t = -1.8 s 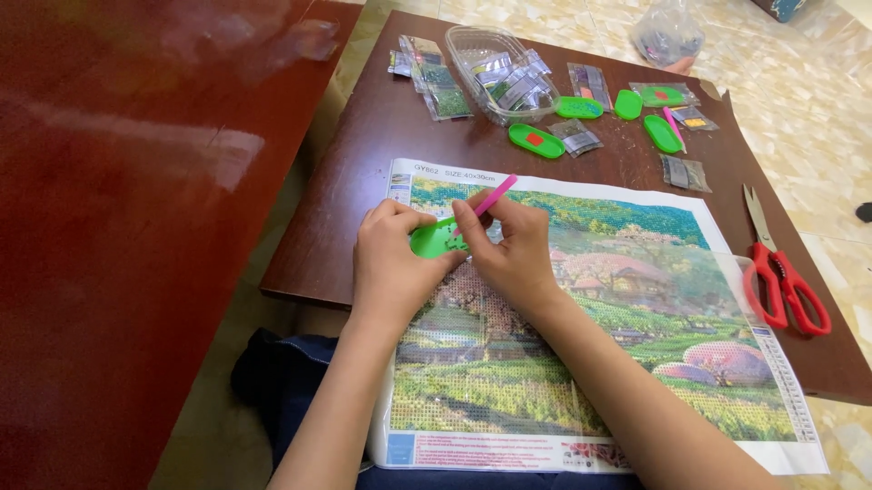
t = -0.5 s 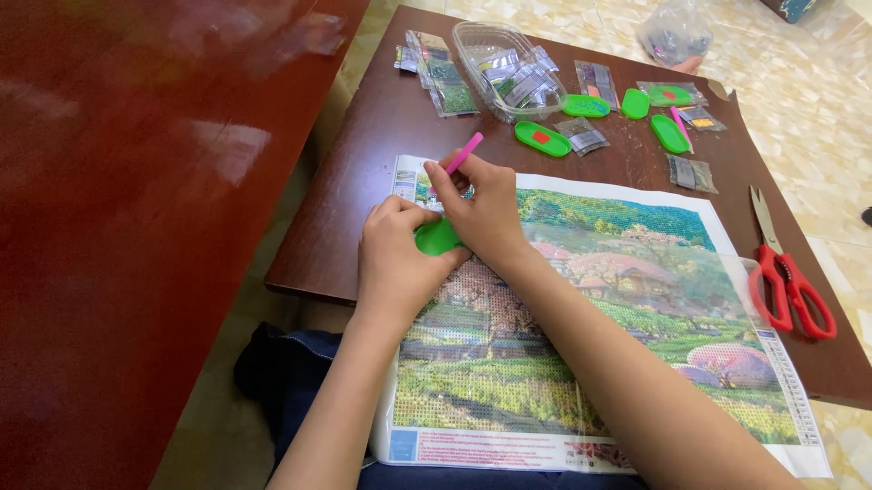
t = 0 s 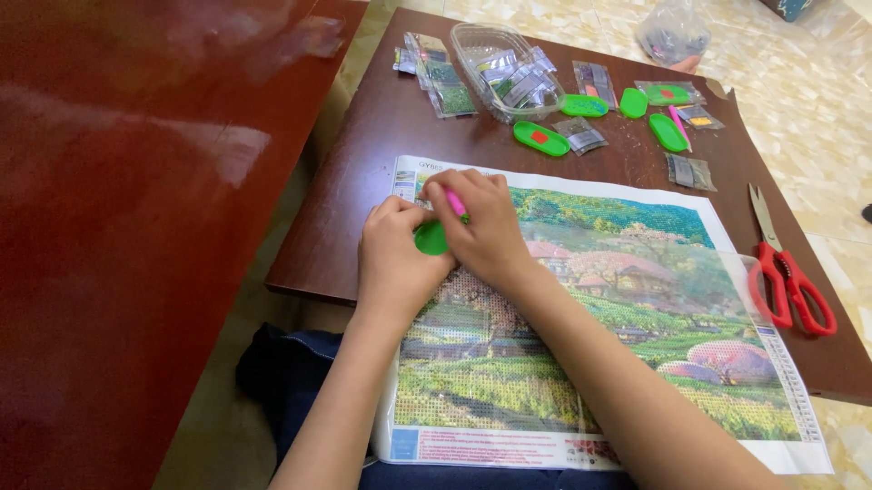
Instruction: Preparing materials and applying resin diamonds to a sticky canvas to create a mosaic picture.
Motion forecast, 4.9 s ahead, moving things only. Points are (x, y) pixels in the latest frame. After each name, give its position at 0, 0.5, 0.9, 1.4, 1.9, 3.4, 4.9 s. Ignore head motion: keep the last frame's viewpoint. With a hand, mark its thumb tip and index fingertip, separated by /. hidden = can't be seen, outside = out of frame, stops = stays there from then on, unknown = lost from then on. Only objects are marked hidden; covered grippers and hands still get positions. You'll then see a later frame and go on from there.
pink diamond applicator pen: (452, 200) (492, 191) (516, 199) (506, 200) (504, 201) (497, 159) (499, 195)
right hand: (431, 185)/(421, 196) (472, 176)/(458, 173) (486, 190)/(473, 197) (475, 197)/(469, 218) (478, 197)/(470, 219) (473, 149)/(466, 174) (474, 188)/(470, 208)

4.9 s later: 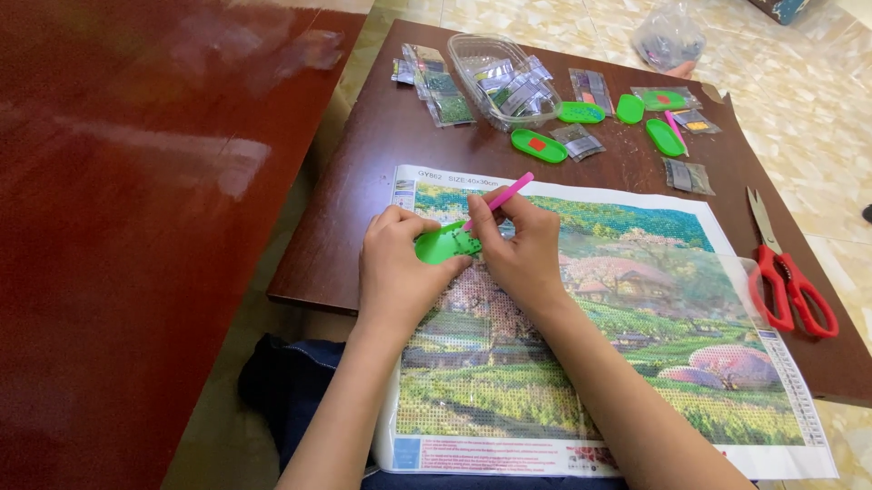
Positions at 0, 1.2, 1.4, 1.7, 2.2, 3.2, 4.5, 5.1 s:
pink diamond applicator pen: (497, 201) (490, 169) (481, 170) (482, 169) (498, 175) (492, 194) (479, 172) (495, 170)
right hand: (473, 196)/(468, 215) (462, 162)/(460, 185) (455, 163)/(454, 186) (458, 163)/(456, 186) (475, 167)/(468, 192) (468, 188)/(466, 208) (455, 166)/(455, 189) (473, 160)/(459, 165)

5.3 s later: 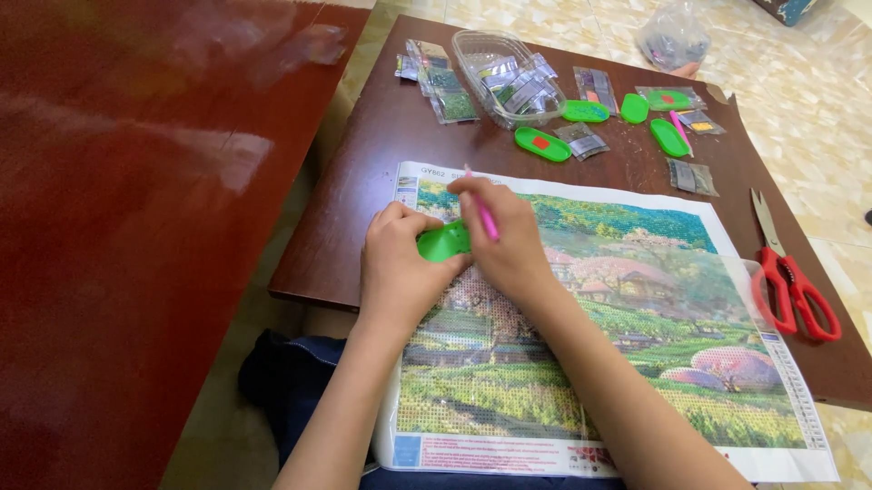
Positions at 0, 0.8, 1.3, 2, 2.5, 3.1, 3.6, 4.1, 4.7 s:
pink diamond applicator pen: (482, 208) (471, 229) (511, 203) (504, 202) (505, 203) (498, 169) (489, 174) (503, 169) (505, 211)
right hand: (466, 194)/(449, 187) (455, 207)/(445, 210) (480, 195)/(469, 204) (474, 198)/(471, 221) (476, 197)/(472, 219) (474, 163)/(468, 191) (463, 170)/(461, 196) (476, 161)/(467, 181) (478, 208)/(475, 228)

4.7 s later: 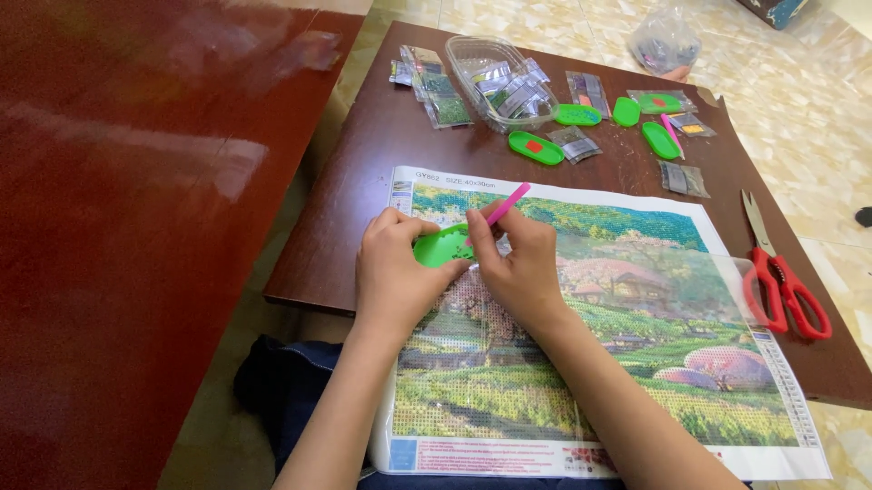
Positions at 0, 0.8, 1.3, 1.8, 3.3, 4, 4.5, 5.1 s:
pink diamond applicator pen: (497, 214) (510, 190) (487, 170) (482, 171) (514, 186) (480, 171) (514, 202) (506, 211)
right hand: (470, 211)/(468, 231) (484, 184)/(477, 210) (461, 168)/(460, 194) (457, 171)/(457, 194) (489, 179)/(479, 202) (456, 171)/(456, 194) (485, 198)/(481, 221) (479, 209)/(474, 230)

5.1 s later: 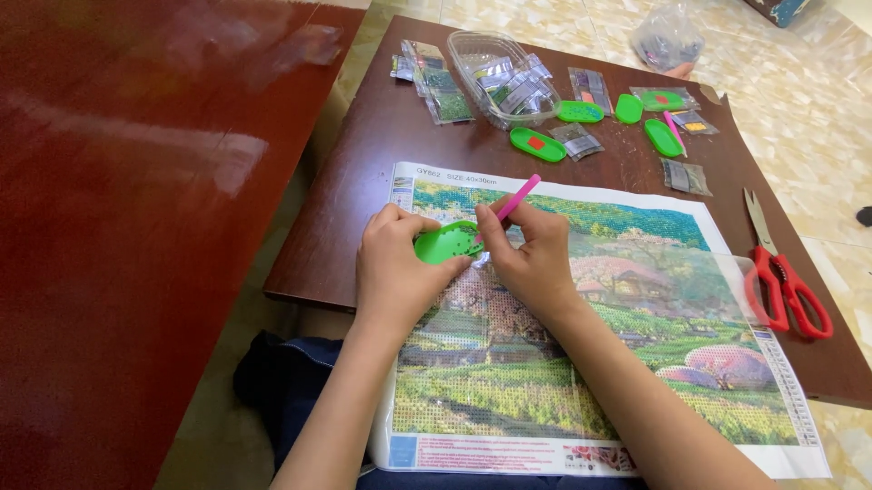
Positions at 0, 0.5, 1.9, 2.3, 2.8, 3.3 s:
pink diamond applicator pen: (508, 207) (512, 202) (485, 166) (511, 203) (501, 217) (519, 210)
right hand: (481, 205)/(476, 226) (483, 198)/(480, 221) (460, 164)/(459, 189) (481, 198)/(475, 224) (474, 212)/(471, 233) (488, 203)/(482, 227)

